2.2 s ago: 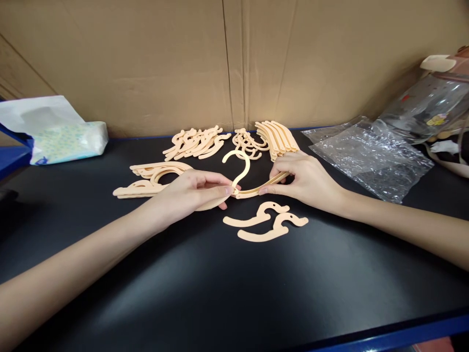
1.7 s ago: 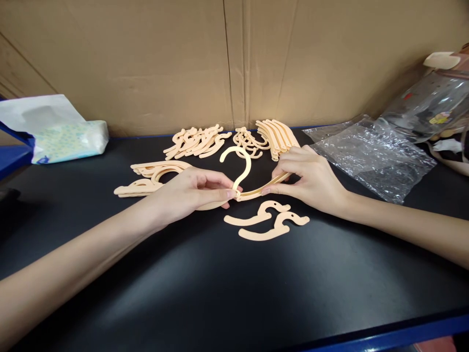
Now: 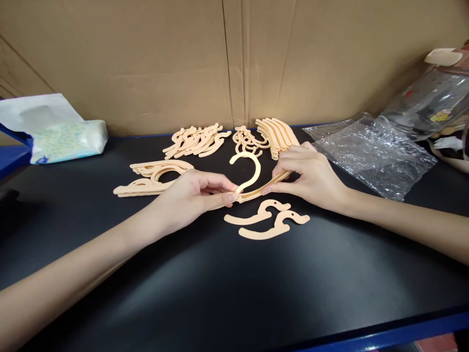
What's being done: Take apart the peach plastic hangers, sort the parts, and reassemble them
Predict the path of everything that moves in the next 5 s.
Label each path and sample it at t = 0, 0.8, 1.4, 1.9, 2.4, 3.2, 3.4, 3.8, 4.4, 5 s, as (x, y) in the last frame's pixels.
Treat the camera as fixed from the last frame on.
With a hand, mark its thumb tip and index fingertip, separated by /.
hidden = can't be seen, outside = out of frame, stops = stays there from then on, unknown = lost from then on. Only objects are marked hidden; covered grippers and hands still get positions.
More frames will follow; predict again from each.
peach folding hanger body with hook: (239, 197) (239, 191) (238, 188) (238, 171) (246, 185) (250, 187) (256, 193) (262, 191) (266, 187) (266, 184)
left hand: (242, 198)/(242, 199) (241, 197)/(241, 194) (239, 192)/(242, 188) (238, 186)/(240, 174) (235, 199)/(244, 189) (242, 199)/(250, 191) (244, 204)/(254, 197) (247, 209)/(257, 201) (253, 221)/(260, 214) (252, 230)/(263, 228)
right hand: (260, 191)/(279, 184) (261, 189)/(281, 185) (260, 186)/(281, 185) (263, 173)/(280, 179) (270, 158)/(294, 178) (275, 159)/(284, 162) (264, 177)/(265, 170) (258, 206)/(259, 186) (276, 176)/(257, 176) (279, 167)/(281, 182)

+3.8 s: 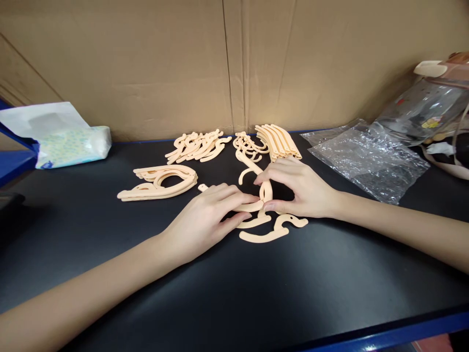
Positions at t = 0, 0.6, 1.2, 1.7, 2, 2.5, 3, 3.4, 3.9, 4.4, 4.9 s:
peach folding hanger body with hook: (262, 196) (266, 192) (266, 189) (271, 187) (265, 189) (261, 194) (259, 198) (257, 198) (258, 197) (261, 193) (261, 192)
peach curved hanger end piece: (260, 218) (265, 221) (266, 223) (235, 198) (217, 202) (222, 204) (216, 214) (220, 210) (225, 205) (227, 207) (222, 211)
left hand: (247, 212)/(258, 205) (254, 224)/(261, 217) (253, 234)/(264, 232) (225, 193)/(229, 195) (213, 197)/(216, 197) (221, 206)/(235, 205) (223, 216)/(215, 224) (225, 204)/(221, 217) (225, 209)/(225, 217) (231, 209)/(212, 223) (240, 219)/(212, 223)
right hand: (258, 210)/(259, 190) (276, 181)/(257, 181) (278, 172)/(281, 186) (278, 171)/(281, 188) (270, 189)/(269, 194) (263, 204)/(263, 203) (261, 214)/(260, 212) stops

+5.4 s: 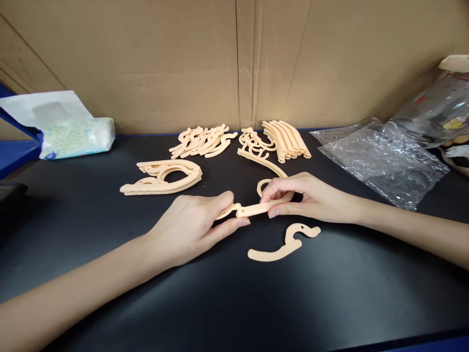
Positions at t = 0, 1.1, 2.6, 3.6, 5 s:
peach folding hanger body with hook: (268, 190) (269, 192) (270, 192) (286, 209) (278, 204)
peach curved hanger end piece: (227, 210) (229, 221) (231, 231) (243, 204) (230, 202)
left hand: (246, 219)/(218, 223) (241, 221)/(222, 226) (246, 235)/(224, 234) (237, 237)/(245, 237) (248, 228)/(240, 199)
right hand: (267, 217)/(270, 213) (266, 219)/(267, 215) (266, 220)/(263, 216) (272, 174)/(271, 188) (271, 182)/(262, 181)

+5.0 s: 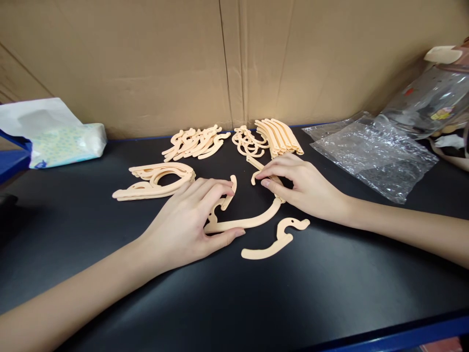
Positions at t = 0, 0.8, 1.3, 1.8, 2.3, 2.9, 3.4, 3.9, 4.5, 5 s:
peach folding hanger body with hook: (271, 202) (271, 200) (270, 203) (262, 211) (260, 217) (246, 228) (237, 224) (233, 223) (236, 216) (212, 206)
peach curved hanger end piece: (224, 203) (244, 210) (238, 210) (239, 203) (237, 202) (231, 199) (225, 188) (225, 184) (227, 178) (220, 186)
peach curved hanger end piece: (281, 239) (281, 239) (281, 239) (281, 239) (281, 239) (281, 239) (281, 239) (281, 239) (303, 230) (308, 199)
left hand: (242, 228)/(234, 200) (229, 221)/(244, 217) (225, 215)/(245, 216) (227, 205)/(235, 196) (238, 223)/(247, 206) (233, 218)/(242, 207) (239, 218)/(236, 190) (231, 212)/(237, 189) (243, 222)/(258, 199) (274, 222)/(278, 196)
right hand: (264, 181)/(256, 180) (264, 181)/(257, 183) (265, 183)/(256, 186) (265, 191)/(257, 197) (265, 193)/(252, 196) (259, 196)/(261, 200) (266, 241)/(283, 234) (277, 282)/(284, 266) (314, 219)/(337, 219) (312, 203)/(303, 207)

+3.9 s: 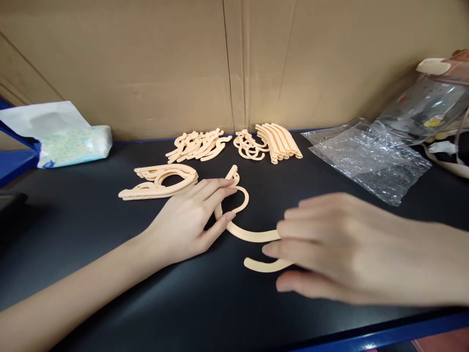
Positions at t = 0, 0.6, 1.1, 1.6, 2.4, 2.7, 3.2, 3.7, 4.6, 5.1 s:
peach folding hanger body with hook: (234, 222) (238, 215) (214, 206) (216, 202) (218, 197) (219, 198) (221, 199) (223, 197) (225, 200) (226, 200)
peach curved hanger end piece: (227, 185) (230, 179) (223, 186) (228, 178) (226, 172) (224, 170) (224, 169) (223, 164) (228, 167) (229, 167)
peach curved hanger end piece: (286, 261) (303, 231) (307, 201) (294, 205) (298, 202) (299, 204) (300, 208) (303, 213) (305, 225) (305, 226)
left hand: (233, 212)/(239, 190) (244, 221)/(259, 199) (273, 222)/(278, 197) (270, 215)/(273, 216) (275, 212)/(277, 214) (277, 216)/(279, 217) (278, 215)/(278, 217) (279, 217)/(267, 227) (279, 222)/(270, 231) (282, 222)/(269, 233)
right hand: (276, 277)/(282, 263) (311, 218)/(334, 219) (310, 204)/(301, 208) (296, 208)/(296, 213) (293, 203)/(282, 203) (292, 207)/(290, 211) (289, 214)/(296, 219) (290, 221)/(318, 226) (293, 229)/(311, 230) (292, 232)/(312, 231)

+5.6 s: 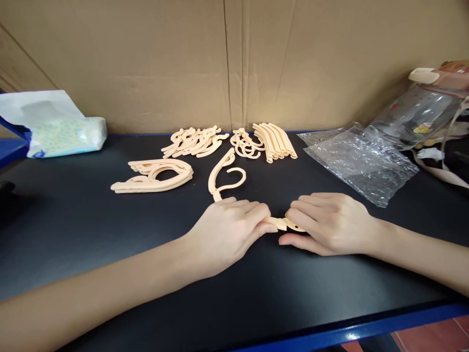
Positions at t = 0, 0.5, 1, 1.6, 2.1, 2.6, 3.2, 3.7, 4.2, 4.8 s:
peach folding hanger body with hook: (220, 196) (219, 194) (209, 246) (216, 250) (218, 245) (222, 243) (231, 243) (256, 239) (262, 239) (262, 245)
peach curved hanger end piece: (224, 162) (224, 164) (213, 182) (201, 203) hidden hidden (210, 210) (231, 219) (236, 228) (233, 246)
peach curved hanger end piece: (295, 226) (294, 219) (300, 227) (275, 214) (270, 221) (262, 242) (270, 225) (269, 203) (252, 209) (248, 220)
left hand: (274, 220)/(261, 230) (275, 223)/(264, 223) (227, 193)/(235, 184) (220, 207)/(230, 192) (211, 203)/(231, 195) (213, 202)/(231, 194) (216, 206)/(231, 193) (217, 219)/(237, 217) (225, 236)/(241, 227) (238, 267)/(253, 208)
right hand: (280, 238)/(300, 228) (284, 227)/(289, 226) (286, 241)/(282, 235) (298, 228)/(281, 241) (282, 255)/(267, 227) (286, 249)/(267, 244) (286, 235)/(267, 238) (286, 210)/(273, 204) (283, 230)/(269, 219) (279, 278)/(260, 227)

